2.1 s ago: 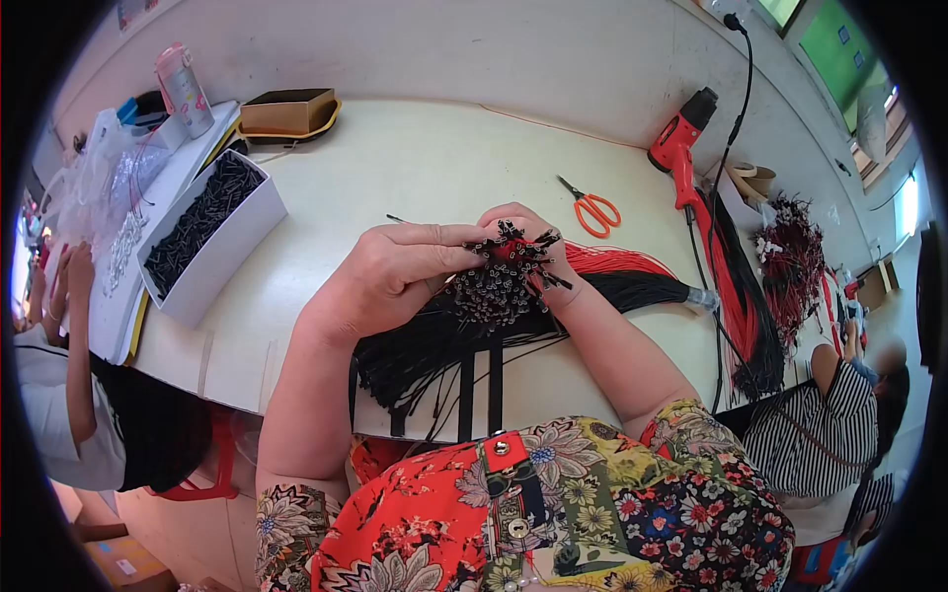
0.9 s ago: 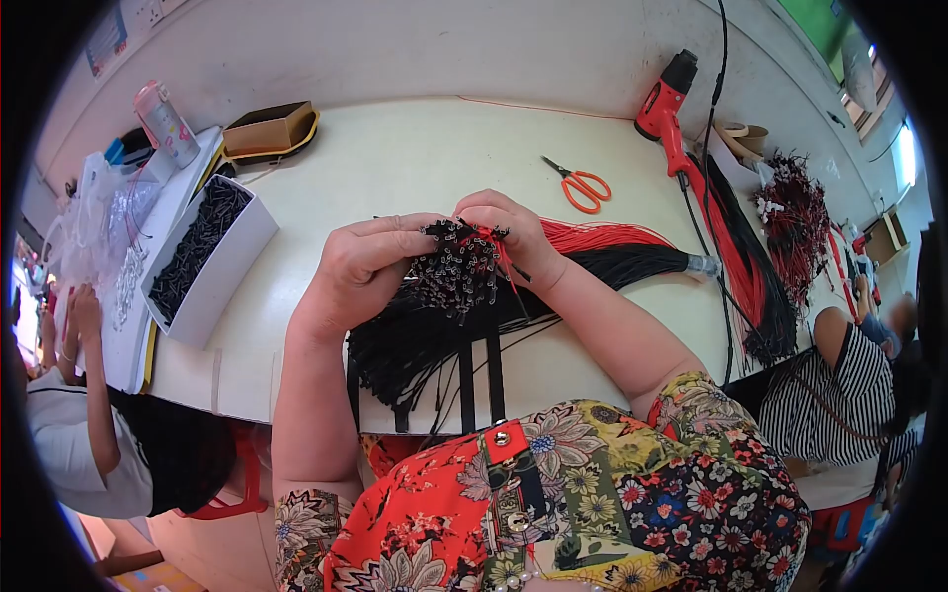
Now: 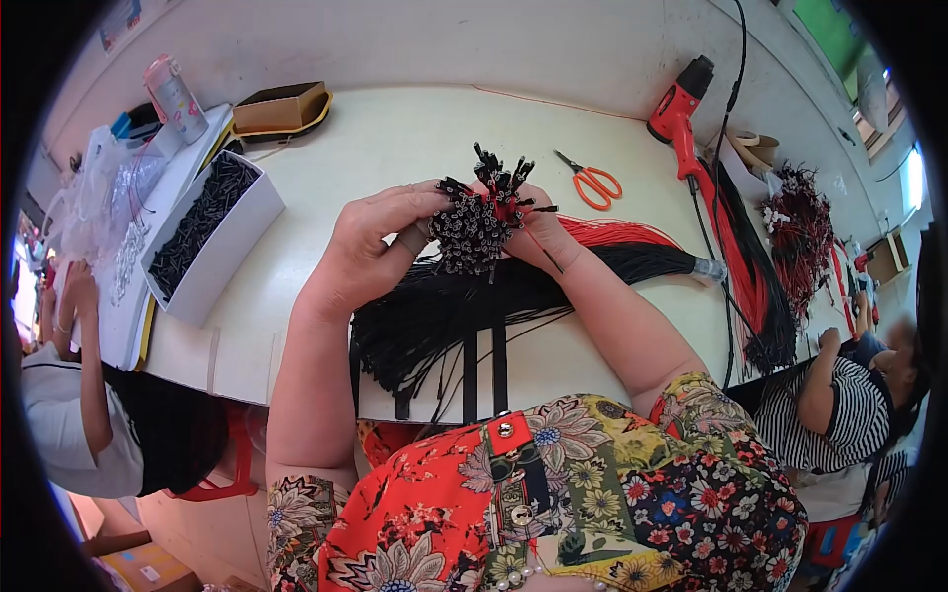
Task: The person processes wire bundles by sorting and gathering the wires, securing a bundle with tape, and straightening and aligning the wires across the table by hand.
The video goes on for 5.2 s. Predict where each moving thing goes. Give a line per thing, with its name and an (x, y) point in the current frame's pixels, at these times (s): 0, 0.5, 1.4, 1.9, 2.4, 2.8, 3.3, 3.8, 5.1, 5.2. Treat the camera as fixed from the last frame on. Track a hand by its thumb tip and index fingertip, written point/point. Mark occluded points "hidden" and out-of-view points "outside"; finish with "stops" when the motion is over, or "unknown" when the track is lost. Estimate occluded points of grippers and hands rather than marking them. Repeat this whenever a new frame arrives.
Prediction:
red and black taped wire bundle: (548, 263) (544, 261) (537, 262) (532, 263) (518, 265) stops
left hand: (418, 226)/(443, 203) (425, 219)/(443, 188) (427, 212)/(438, 172) (424, 210)/(434, 171) (398, 190)/(405, 160) (430, 208)/(420, 160) (458, 206)/(429, 170) (453, 216)/(448, 184) (461, 209)/(433, 172) (462, 203)/(425, 165)
right hand: (494, 179)/(463, 185) (471, 217)/(462, 191) (469, 213)/(457, 181) (466, 215)/(456, 181) (456, 203)/(450, 180) (468, 206)/(463, 176) (467, 212)/(458, 179) (476, 215)/(467, 185) (471, 214)/(462, 179) (465, 216)/(459, 184)

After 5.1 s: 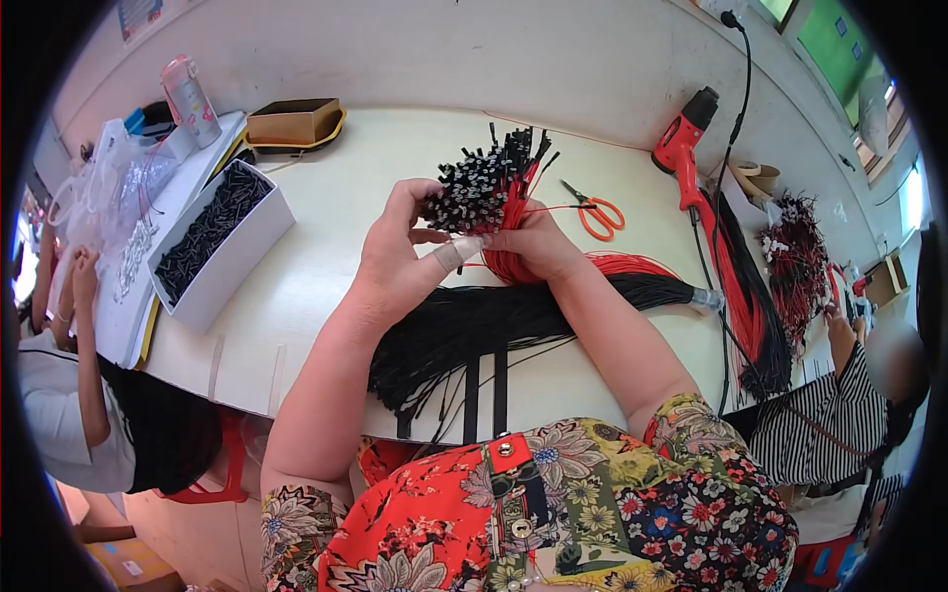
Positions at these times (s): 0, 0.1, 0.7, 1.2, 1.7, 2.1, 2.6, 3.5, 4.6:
red and black taped wire bundle: (533, 290) (528, 292) (527, 290) (527, 289) (508, 288) (495, 288) (506, 293) (550, 274) (560, 272)
left hand: (472, 238)/(446, 200) (473, 232)/(439, 193) (459, 240)/(454, 212) (459, 247)/(456, 218) (402, 209)/(375, 171) (354, 192)/(332, 167) (356, 198)/(340, 173) (369, 206)/(365, 182) (368, 204)/(365, 183)
right hand: (479, 241)/(472, 207) (473, 243)/(468, 210) (478, 247)/(472, 212) (486, 243)/(474, 214) (458, 231)/(457, 198) (476, 348)/(438, 288) (463, 332)/(434, 304) (480, 272)/(475, 250) (489, 259)/(476, 238)

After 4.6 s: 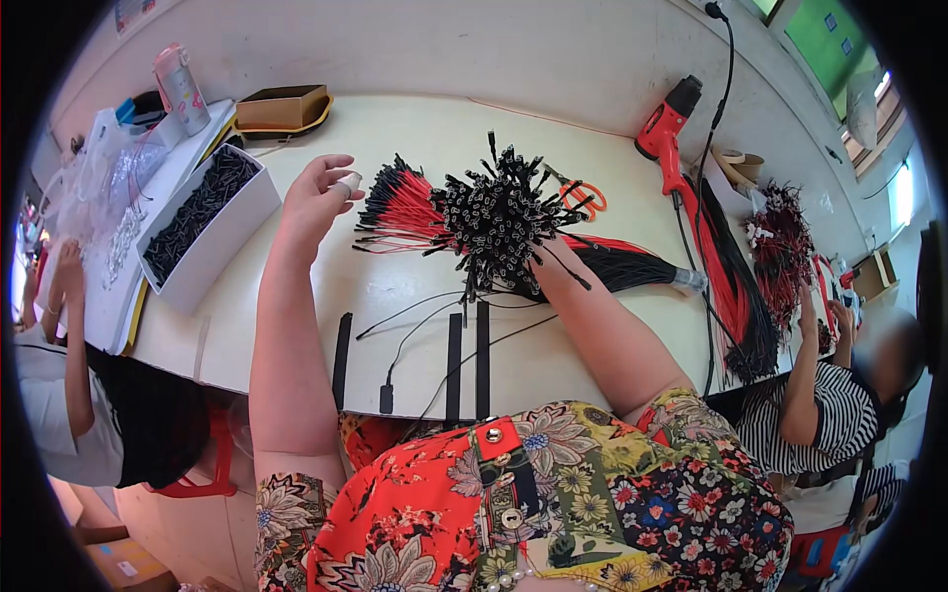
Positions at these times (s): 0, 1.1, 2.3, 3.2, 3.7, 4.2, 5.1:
red and black taped wire bundle: (541, 244) (553, 248) (550, 249) (533, 265) (535, 264) (570, 267) (477, 137)
left hand: (353, 180)/(350, 161) (354, 178)/(351, 160) (351, 180)/(350, 161) (350, 179)/(344, 164) (349, 166)/(345, 155) (527, 275)/(536, 220) outside
right hand: (470, 231)/(458, 212) (482, 232)/(470, 221) (477, 233)/(465, 225) (523, 256)/(506, 214) (667, 281)/(658, 253) (644, 279)/(642, 263) (603, 253)/(678, 146)

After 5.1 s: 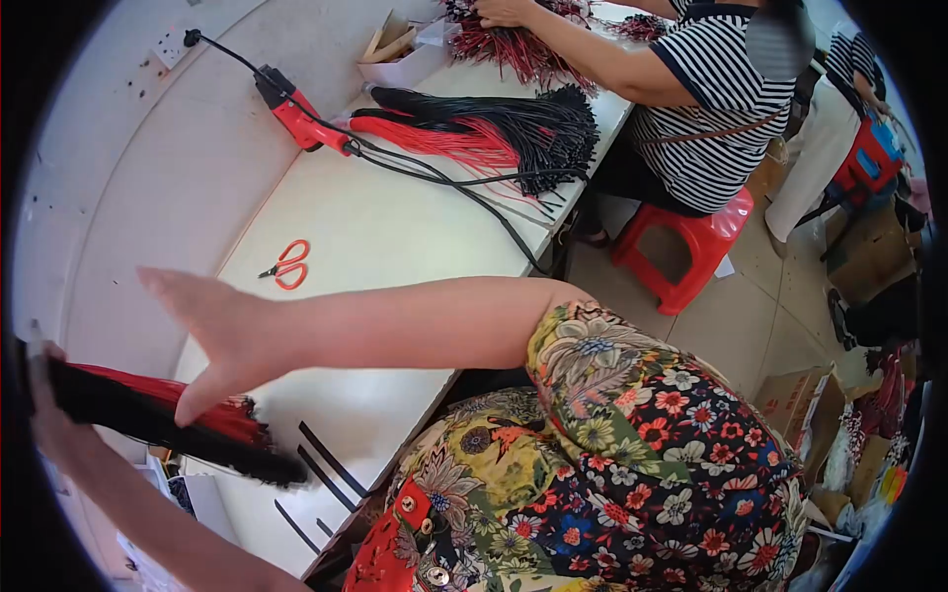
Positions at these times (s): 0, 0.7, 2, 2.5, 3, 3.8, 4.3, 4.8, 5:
red and black taped wire bundle: (148, 410) (239, 125) (415, 98) (404, 116) (501, 143) stops
right hand: (195, 419)/(144, 271) (240, 278)/(225, 109) (434, 118)/(425, 76) (470, 150)/(441, 109) (433, 378)/(407, 372) (519, 372)/(495, 351) (527, 280)/(536, 279) (587, 279)/(582, 293) unknown

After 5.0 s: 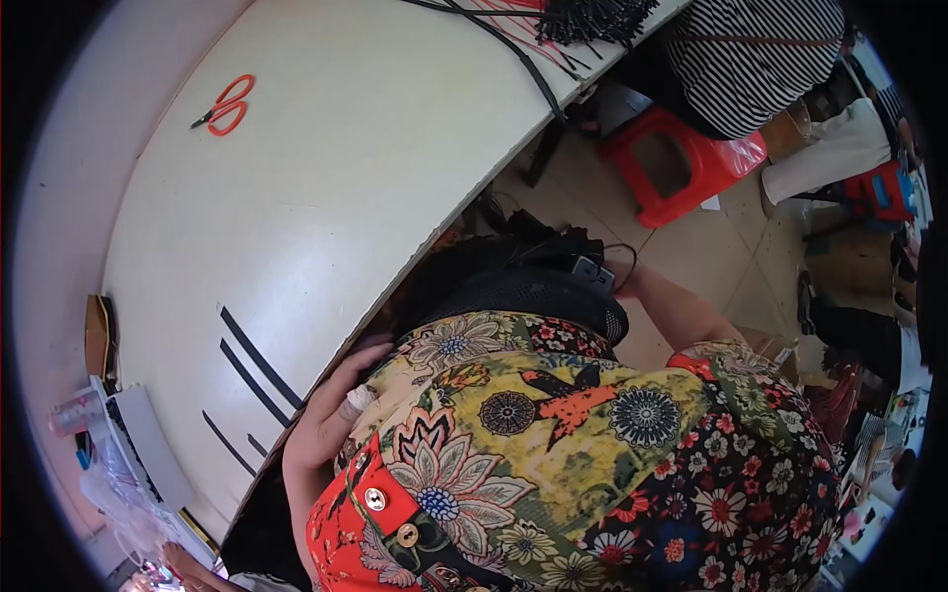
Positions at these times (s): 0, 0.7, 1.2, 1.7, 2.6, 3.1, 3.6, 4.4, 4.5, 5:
left hand: (367, 387)/(385, 349) (393, 369)/(391, 303) (363, 397)/(361, 338) (395, 375)/(398, 330) (364, 350)/(370, 317) (385, 318)/(378, 312) (393, 307)/(393, 296) (382, 295)/(380, 245) (382, 295)/(383, 245) (393, 290)/(395, 241)

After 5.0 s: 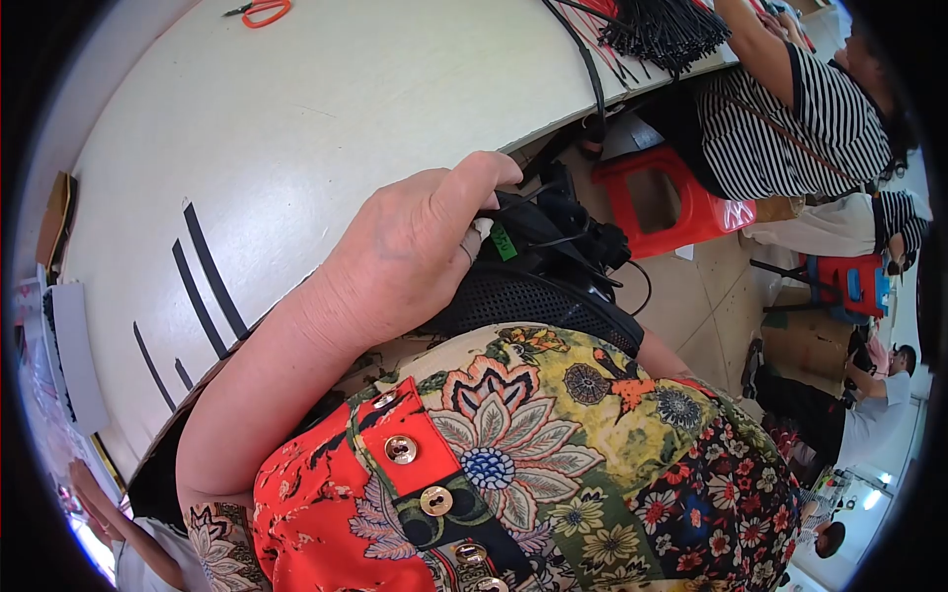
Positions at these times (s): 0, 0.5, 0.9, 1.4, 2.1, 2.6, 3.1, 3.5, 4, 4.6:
left hand: (464, 228)/(501, 177) (475, 233)/(512, 192) (438, 238)/(467, 211) (166, 355)/(154, 335) (141, 411)/(126, 394) (131, 413)/(105, 401) (154, 328)/(128, 292) (172, 302)/(150, 254) (323, 342)/(410, 361) unknown

